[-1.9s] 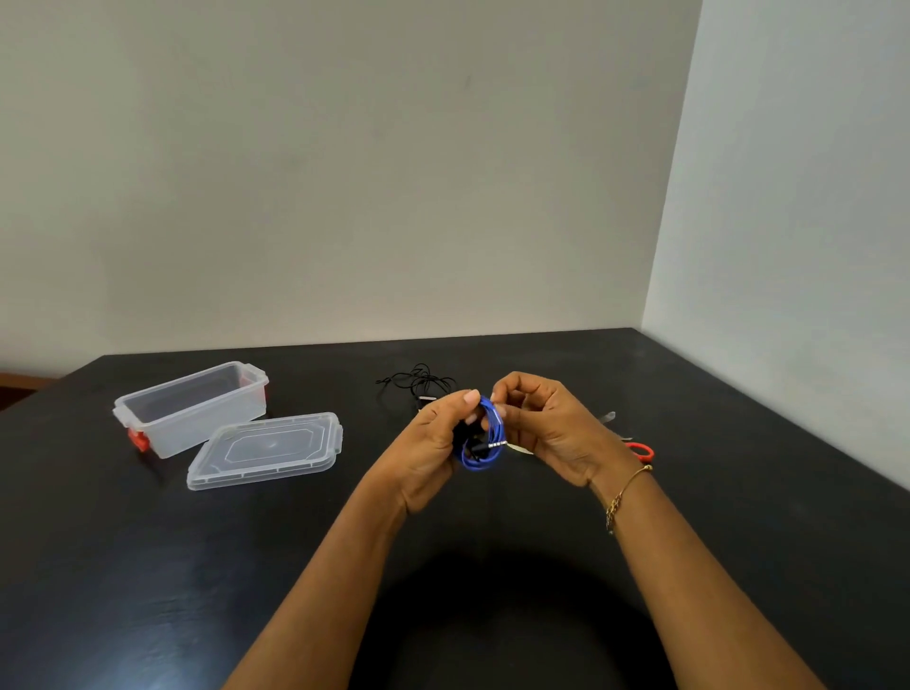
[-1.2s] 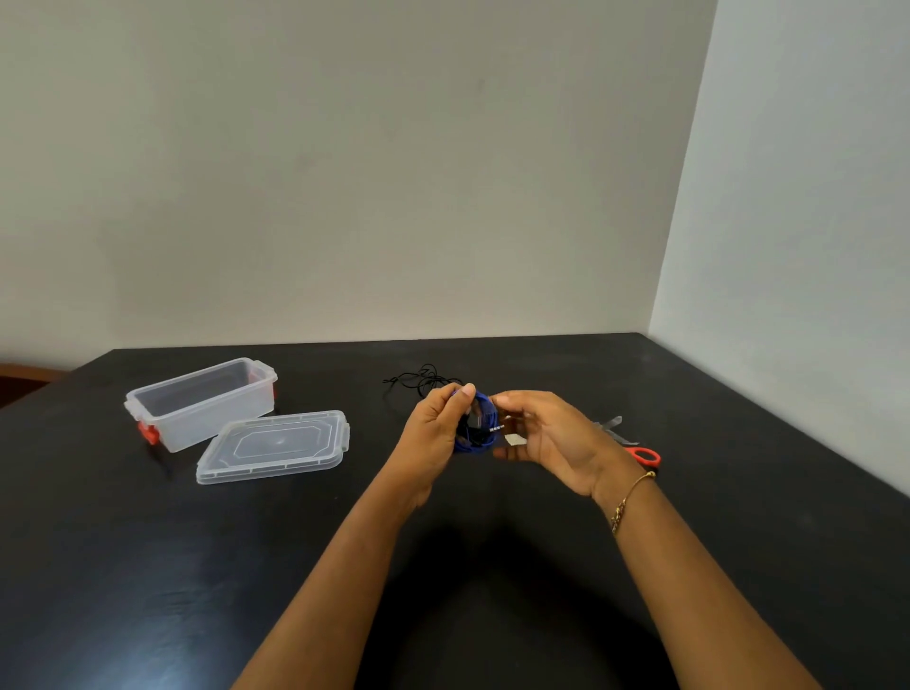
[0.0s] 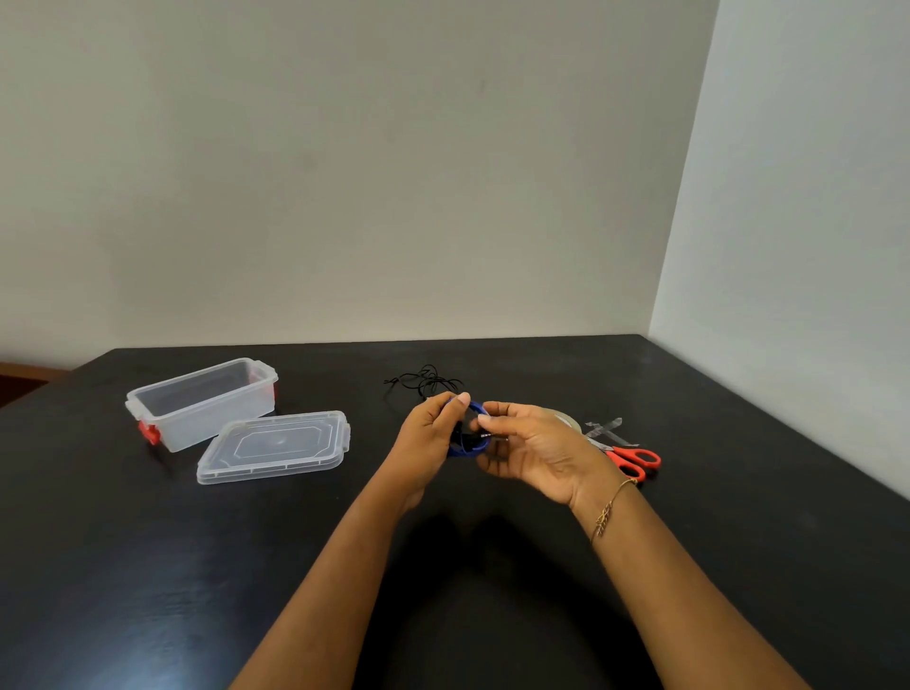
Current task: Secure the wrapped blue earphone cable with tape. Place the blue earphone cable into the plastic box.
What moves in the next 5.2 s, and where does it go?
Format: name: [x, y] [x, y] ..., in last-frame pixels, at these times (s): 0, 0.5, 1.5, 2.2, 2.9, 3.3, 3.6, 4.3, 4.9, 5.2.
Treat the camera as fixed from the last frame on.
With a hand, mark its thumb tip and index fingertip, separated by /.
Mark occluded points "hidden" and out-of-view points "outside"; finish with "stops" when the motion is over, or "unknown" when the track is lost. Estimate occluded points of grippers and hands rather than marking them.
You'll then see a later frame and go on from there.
coiled blue earphone cable: [469, 430] [474, 427] [474, 425] [469, 417] [444, 415] [295, 390] [190, 363] [184, 400] [196, 428] [194, 447]
clear plastic box with red latches: [203, 403] [203, 403] [203, 403] [203, 403] [203, 403] [203, 403] [203, 403] [203, 403] [213, 425] [219, 422]
left hand: [466, 392]/[484, 413] [467, 386]/[489, 404] [466, 386]/[490, 398] [452, 387]/[473, 395] [420, 395]/[450, 407] [287, 386]/[299, 384] [195, 373]/[201, 367] [183, 400]/[174, 399] [186, 425]/[172, 402] [199, 392]/[194, 382]
right hand: [475, 421]/[467, 409] [490, 413]/[473, 404] [488, 412]/[475, 396] [502, 398]/[481, 406] [467, 415]/[469, 411] [325, 390]/[327, 387] [223, 364]/[230, 360] [197, 403]/[215, 396] [215, 415]/[233, 399] [226, 377]/[232, 384]

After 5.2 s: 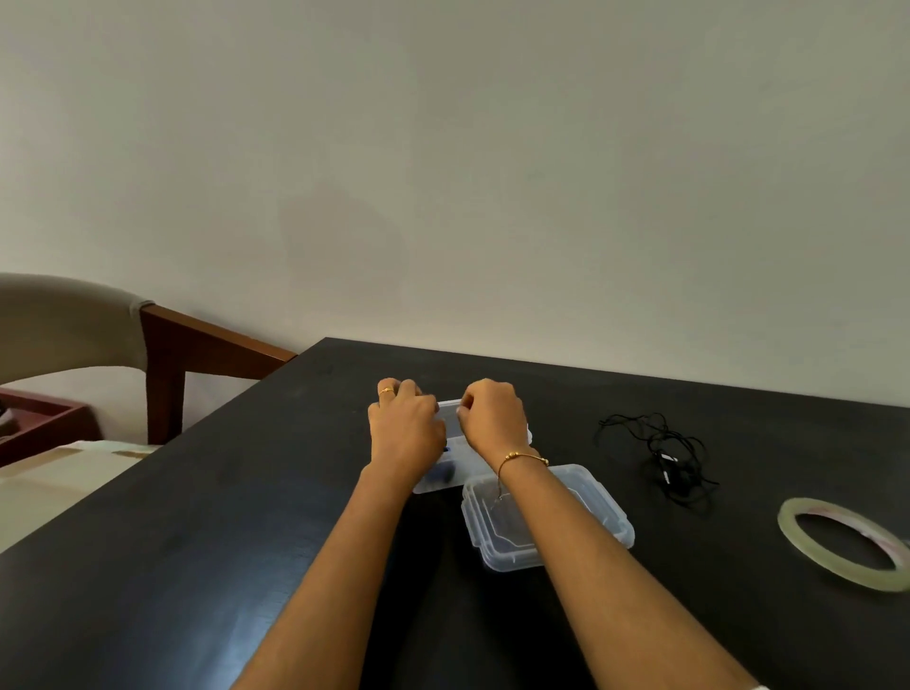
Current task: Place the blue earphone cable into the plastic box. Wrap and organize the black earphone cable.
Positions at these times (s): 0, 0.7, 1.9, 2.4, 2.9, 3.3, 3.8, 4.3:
black earphone cable: [665, 457] [674, 459] [700, 505] [718, 517] [755, 519] [722, 539] [719, 528] [730, 532]
left hand: [440, 409]/[430, 396] [667, 473]/[655, 454] [676, 451]/[681, 407] [702, 449]/[709, 394] [753, 505]/[786, 509] [689, 449]/[636, 413] [630, 426]/[627, 420] [668, 467]/[653, 450]
right hand: [464, 398]/[464, 404] [686, 479]/[684, 478] [706, 551]/[690, 490] [756, 500]/[772, 497] [753, 466]/[731, 456] [719, 476]/[695, 467] [730, 495]/[721, 506] [810, 450]/[800, 453]

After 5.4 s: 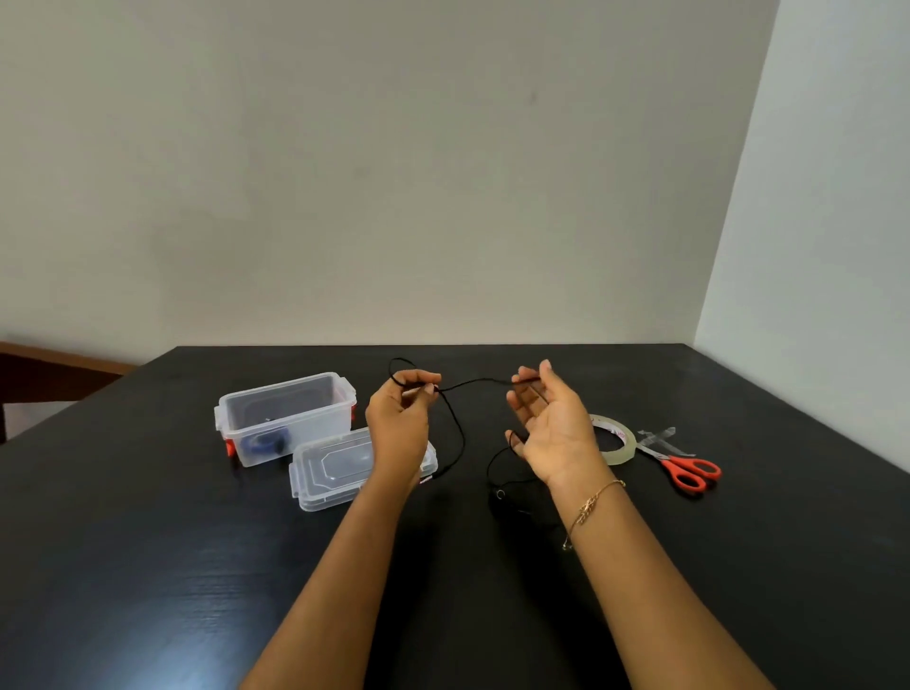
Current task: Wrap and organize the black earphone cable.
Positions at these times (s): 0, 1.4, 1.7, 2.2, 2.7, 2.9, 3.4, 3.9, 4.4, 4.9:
black earphone cable: [481, 391] [479, 432] [490, 444] [486, 453] [459, 424] [448, 419] [469, 407] [490, 402] [449, 427] [411, 450]
left hand: [429, 385]/[436, 374] [371, 347]/[462, 376] [403, 390]/[434, 422] [388, 414]/[398, 397] [427, 406]/[435, 376] [438, 438]/[442, 382] [424, 426]/[457, 428] [448, 418]/[455, 438] [401, 373]/[415, 358] [396, 390]/[401, 372]
right hand: [533, 365]/[518, 375] [498, 419]/[501, 424] [553, 443]/[552, 422] [513, 409]/[543, 445] [435, 434]/[432, 382] [459, 416]/[445, 385] [490, 392]/[475, 385] [543, 386]/[531, 385] [470, 428]/[460, 431] [420, 446]/[413, 441]

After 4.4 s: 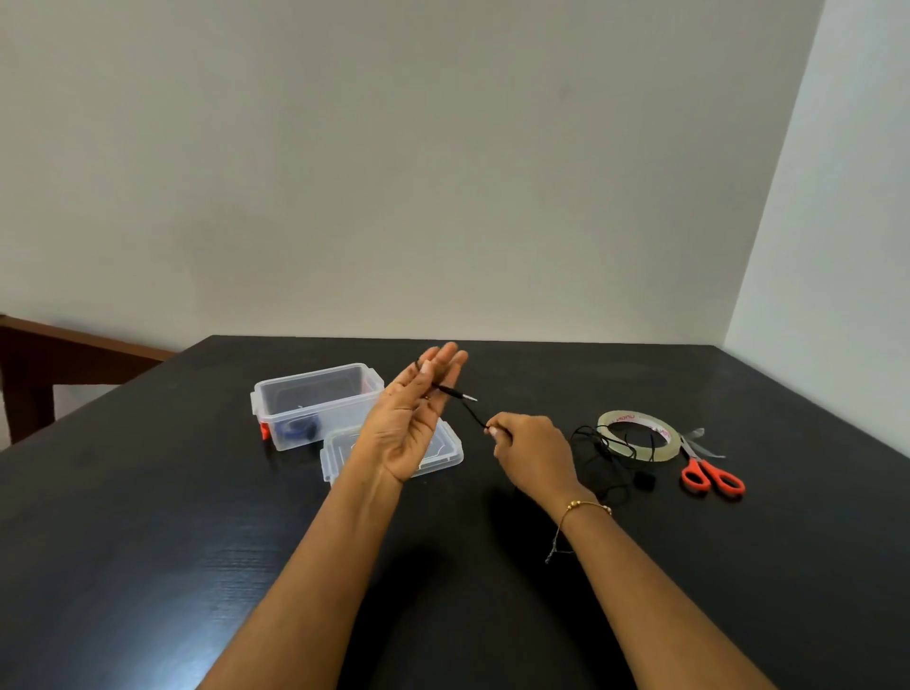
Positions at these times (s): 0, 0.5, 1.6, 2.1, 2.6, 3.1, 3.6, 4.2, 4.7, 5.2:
black earphone cable: [476, 418] [439, 439] [449, 429] [456, 427] [471, 418] [472, 419] [460, 429] [502, 420] [476, 399] [506, 428]
left hand: [431, 363]/[445, 349] [425, 381]/[430, 363] [448, 433]/[374, 373] [391, 436]/[321, 367] [310, 411]/[357, 411] [480, 415]/[482, 417] [391, 403]/[374, 419] [519, 412]/[510, 408] [410, 382]/[398, 393] [504, 385]/[497, 378]
right hand: [496, 421]/[485, 423] [448, 436]/[440, 430] [465, 422]/[456, 415] [497, 423]/[501, 431] [497, 416]/[495, 413] [482, 426]/[475, 432] [527, 421]/[523, 427] [508, 412]/[518, 418] [536, 400]/[538, 418] [497, 399]/[506, 407]

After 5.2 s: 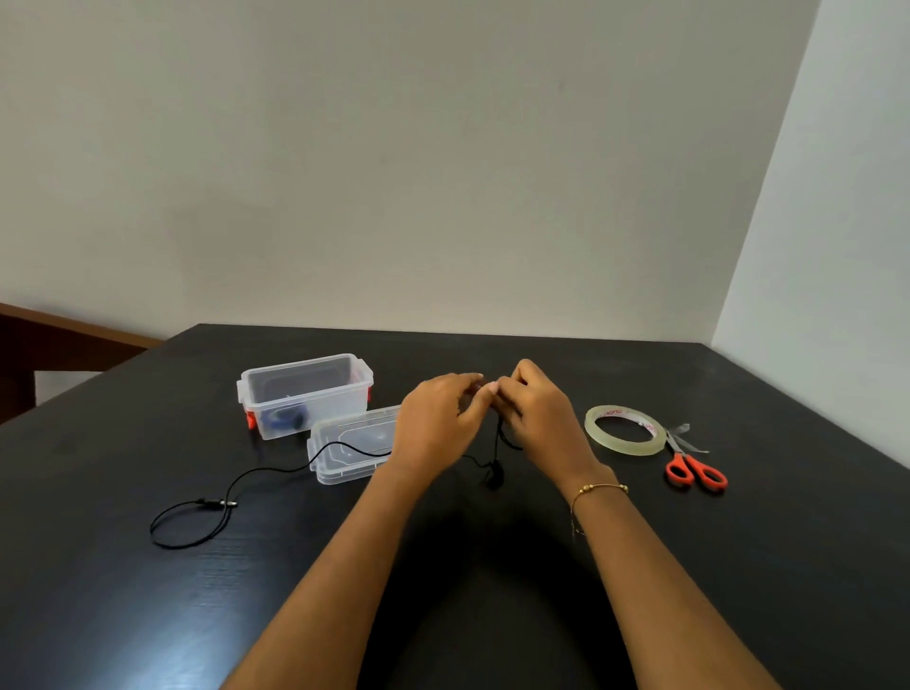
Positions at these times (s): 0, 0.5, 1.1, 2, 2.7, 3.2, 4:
black earphone cable: [495, 420] [467, 381] [466, 376] [431, 422] [499, 425] [459, 413] [499, 440]
left hand: [493, 376]/[487, 369] [392, 339]/[404, 350] [354, 361]/[367, 370] [333, 403]/[331, 414] [486, 429]/[484, 402] [407, 369]/[391, 415] [477, 420]/[461, 440]
right hand: [486, 390]/[495, 399] [528, 403]/[538, 420] [610, 382]/[602, 375] [658, 384]/[644, 410] [621, 388]/[619, 416] [567, 437]/[582, 450] [694, 458]/[676, 451]

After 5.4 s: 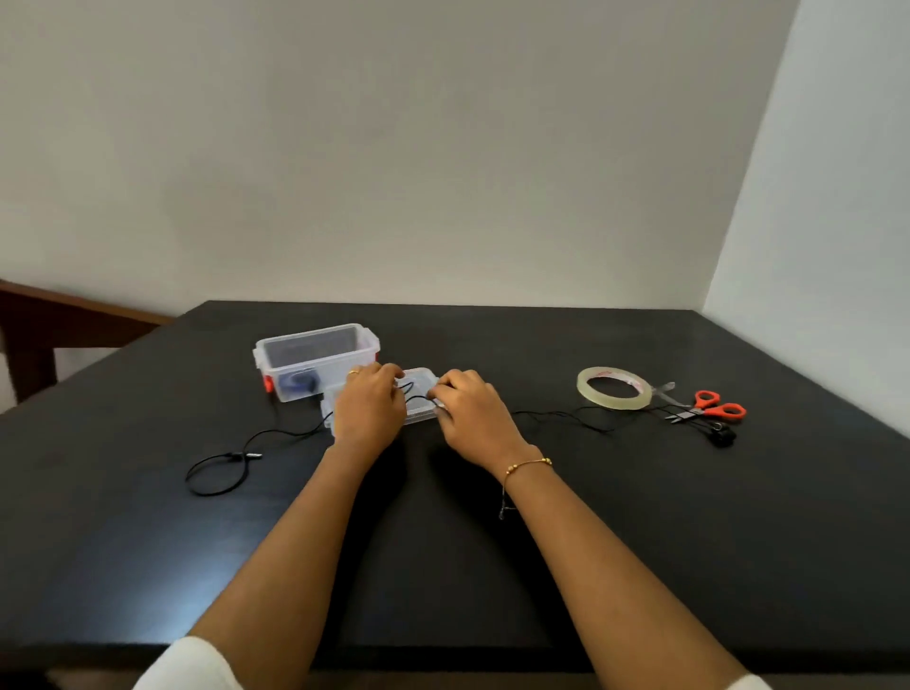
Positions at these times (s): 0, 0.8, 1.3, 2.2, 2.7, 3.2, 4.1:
black earphone cable: [419, 398] [406, 366] [508, 376] [529, 373] [456, 337] [431, 382] [509, 389]
left hand: [389, 380]/[395, 370] [297, 353]/[303, 366] [411, 337]/[416, 333] [420, 337]/[420, 373] [435, 361]/[439, 378] [390, 324]/[401, 306] [405, 340]/[420, 356]
right hand: [437, 401]/[429, 388] [508, 374]/[494, 365] [423, 370]/[429, 319] [467, 359]/[458, 309] [481, 327]/[474, 333] [415, 380]/[416, 388] [421, 354]/[418, 353]

